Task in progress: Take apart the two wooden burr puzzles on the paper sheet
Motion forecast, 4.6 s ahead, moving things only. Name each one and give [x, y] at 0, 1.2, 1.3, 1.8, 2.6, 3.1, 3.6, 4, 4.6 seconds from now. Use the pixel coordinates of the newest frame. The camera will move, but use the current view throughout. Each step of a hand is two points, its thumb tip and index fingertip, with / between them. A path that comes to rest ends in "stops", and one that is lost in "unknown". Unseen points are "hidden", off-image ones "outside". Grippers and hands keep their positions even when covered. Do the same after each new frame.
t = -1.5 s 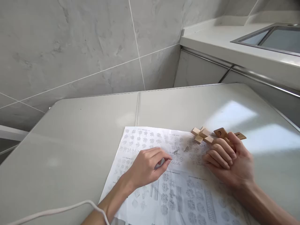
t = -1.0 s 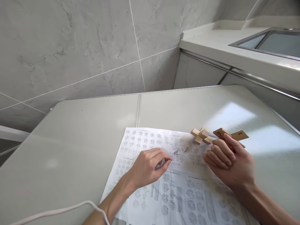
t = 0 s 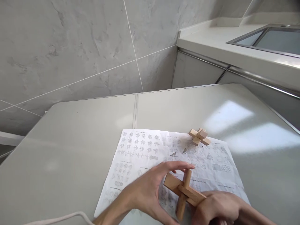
flat slotted wooden piece marked 1: [183, 195] [173, 178] [173, 178] [173, 176] [172, 173] [172, 174] [172, 174] [173, 174] [174, 177]
flat slotted wooden piece marked 2: [188, 194] [177, 178] [178, 178] [177, 172] [175, 169] stops
flat slotted wooden piece marked 3: [183, 189] [169, 174] [170, 174] [169, 172] [168, 168] [168, 169] [168, 170] [168, 169] [170, 167]
left hand: outside/[190, 167] [185, 213]/[174, 153] [186, 215]/[174, 154] [184, 215]/[174, 152] [183, 204]/[173, 147] [185, 205]/[174, 150] [183, 205]/[174, 149] [184, 203]/[173, 150] [188, 208]/[175, 154]
right hand: outside [180, 172]/[188, 189] [180, 172]/[188, 189] [181, 172]/[187, 190] [181, 170]/[179, 174] [182, 170]/[177, 172] [185, 171]/[180, 175] [184, 171]/[180, 174] [184, 169]/[180, 171]

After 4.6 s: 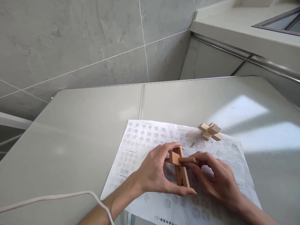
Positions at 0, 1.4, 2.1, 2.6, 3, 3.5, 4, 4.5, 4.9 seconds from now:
flat slotted wooden piece marked 1: [181, 169] [178, 165] [180, 165] [179, 162] [160, 145] [159, 145] [162, 148] [165, 151] [180, 172]
flat slotted wooden piece marked 2: [184, 161] [182, 155] [178, 154] [176, 150] [165, 145] [163, 145] [167, 148] [172, 150] [183, 161]
flat slotted wooden piece marked 3: [176, 159] [178, 155] [187, 150] [195, 144] [190, 140] [184, 149] [184, 156] [183, 156] hidden
left hand: [195, 198]/[183, 146] [192, 194]/[179, 141] [191, 183]/[178, 141] [192, 187]/[177, 138] [150, 142]/[157, 143] [144, 137]/[158, 141] [151, 143]/[165, 142] [160, 152]/[169, 140] [188, 217]/[178, 151]
right hand: [192, 162]/[188, 163] [188, 162]/[182, 155] [194, 156]/[189, 149] [202, 152]/[198, 143] [197, 148]/[196, 141] [189, 155]/[189, 147] [183, 160]/[182, 154] [184, 160]/[181, 153] [188, 174]/[186, 165]

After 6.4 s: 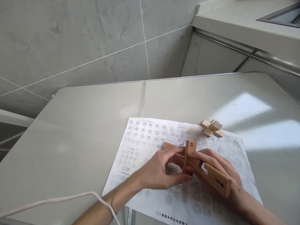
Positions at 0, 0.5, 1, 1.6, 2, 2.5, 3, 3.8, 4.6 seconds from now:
flat slotted wooden piece marked 1: [210, 175] [212, 181] [214, 181] [203, 184] [206, 182] [204, 183] [216, 182] [206, 142] [187, 142]
flat slotted wooden piece marked 2: [189, 157] [189, 157] [190, 156] [189, 157] [188, 156] [188, 156] [181, 148] [171, 151] [176, 160]
left hand: [197, 181]/[199, 155] [191, 176]/[197, 162] [191, 174]/[197, 162] [188, 168]/[196, 165] [188, 168]/[194, 169] [187, 167]/[190, 171] [184, 157]/[187, 157] [173, 151]/[170, 154] [176, 161]/[171, 161]
right hand: [196, 163]/[188, 156] [197, 165]/[190, 160] [194, 167]/[191, 160] [194, 170]/[191, 172] [193, 169]/[190, 170] [193, 170]/[190, 172] [196, 169]/[196, 172] [204, 146]/[197, 149] [195, 147]/[188, 138]

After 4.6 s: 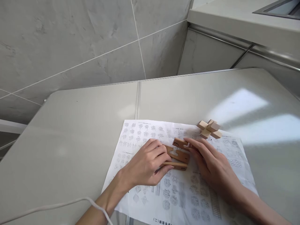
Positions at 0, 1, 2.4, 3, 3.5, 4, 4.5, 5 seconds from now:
flat slotted wooden piece marked 1: [185, 146] [181, 149] [177, 154] [157, 132] [135, 123] [132, 125] [130, 124] [127, 128]
flat slotted wooden piece marked 2: [173, 164] [173, 167] [170, 171] [159, 150] [144, 135] [142, 134] [140, 133] [138, 135]
flat slotted wooden piece marked 3: [176, 154] [176, 156] [174, 161] [156, 141] [139, 129] [137, 129] [135, 129] [132, 132]
left hand: [173, 166]/[169, 165] [173, 165]/[170, 161] [180, 184]/[181, 150] [168, 152]/[159, 132] [150, 133]/[137, 122] [147, 131]/[132, 126] [146, 130]/[130, 128] [152, 134]/[140, 123]
right hand: [192, 150]/[185, 141] [188, 151]/[183, 146] [188, 153]/[177, 144] [188, 155]/[182, 139] [187, 155]/[181, 142] [188, 155]/[181, 142] [188, 155]/[181, 143] [199, 147]/[202, 132]

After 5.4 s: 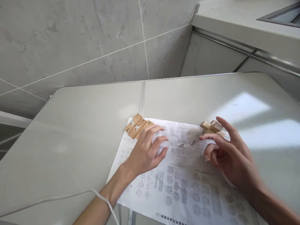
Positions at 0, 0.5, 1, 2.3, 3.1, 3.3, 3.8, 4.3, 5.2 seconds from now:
small notched light wooden block: [211, 128] [200, 136] [188, 174] [180, 171] [188, 170] [186, 168] [183, 163] [181, 165] [178, 162]
small notched light wooden block: [216, 127] [203, 132] [190, 168] [185, 172] [183, 167] [180, 166] [177, 161] [186, 162] [186, 158]
small notched light wooden block: [210, 129] [201, 136] [184, 169] [177, 168] [193, 167] [191, 166] [188, 167] [176, 163] [184, 166]
left hand: [166, 147]/[169, 142] [174, 156]/[175, 151] [196, 212]/[195, 161] [197, 202]/[187, 158] [187, 191]/[196, 154] [194, 207]/[193, 149] [192, 215]/[186, 144] [194, 199]/[185, 146] [191, 196]/[182, 143]
right hand: [216, 136]/[215, 118] [221, 137]/[214, 144] [206, 178]/[208, 189] [184, 171]/[185, 177] [193, 180]/[195, 191] [191, 178]/[195, 191] [188, 172]/[190, 180] [188, 170]/[192, 179] [189, 174]/[197, 181]

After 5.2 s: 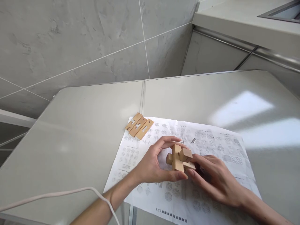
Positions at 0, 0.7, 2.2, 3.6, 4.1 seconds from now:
small notched light wooden block: [177, 158] [178, 158] [163, 140] hidden [157, 145]
small notched light wooden block: [185, 155] [185, 155] [190, 144] [163, 144] [164, 142]
small notched light wooden block: [183, 162] [184, 163] [189, 147] [185, 143] [174, 135]
left hand: [189, 191]/[181, 141] [190, 188]/[180, 143] [173, 147]/[168, 128] [172, 158]/[163, 136] [165, 155]/[155, 137]
right hand: [188, 170]/[196, 177] [187, 168]/[193, 173] [193, 152]/[194, 161] [191, 150]/[188, 146] [179, 140]/[180, 139]

